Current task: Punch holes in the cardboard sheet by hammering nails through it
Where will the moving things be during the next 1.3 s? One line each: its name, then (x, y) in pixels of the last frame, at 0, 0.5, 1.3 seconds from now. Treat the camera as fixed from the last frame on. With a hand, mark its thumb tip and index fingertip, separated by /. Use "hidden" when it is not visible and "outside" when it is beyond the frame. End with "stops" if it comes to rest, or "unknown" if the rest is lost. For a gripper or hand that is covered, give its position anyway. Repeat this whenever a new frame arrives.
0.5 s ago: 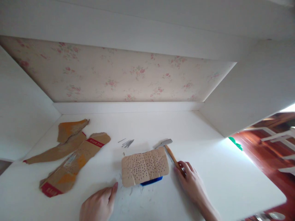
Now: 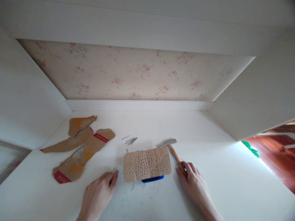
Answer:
thin metal nail: (126, 138) (126, 138) (120, 142)
left hand: (116, 174)/(113, 184) (120, 144)/(118, 145) (116, 140)/(116, 138)

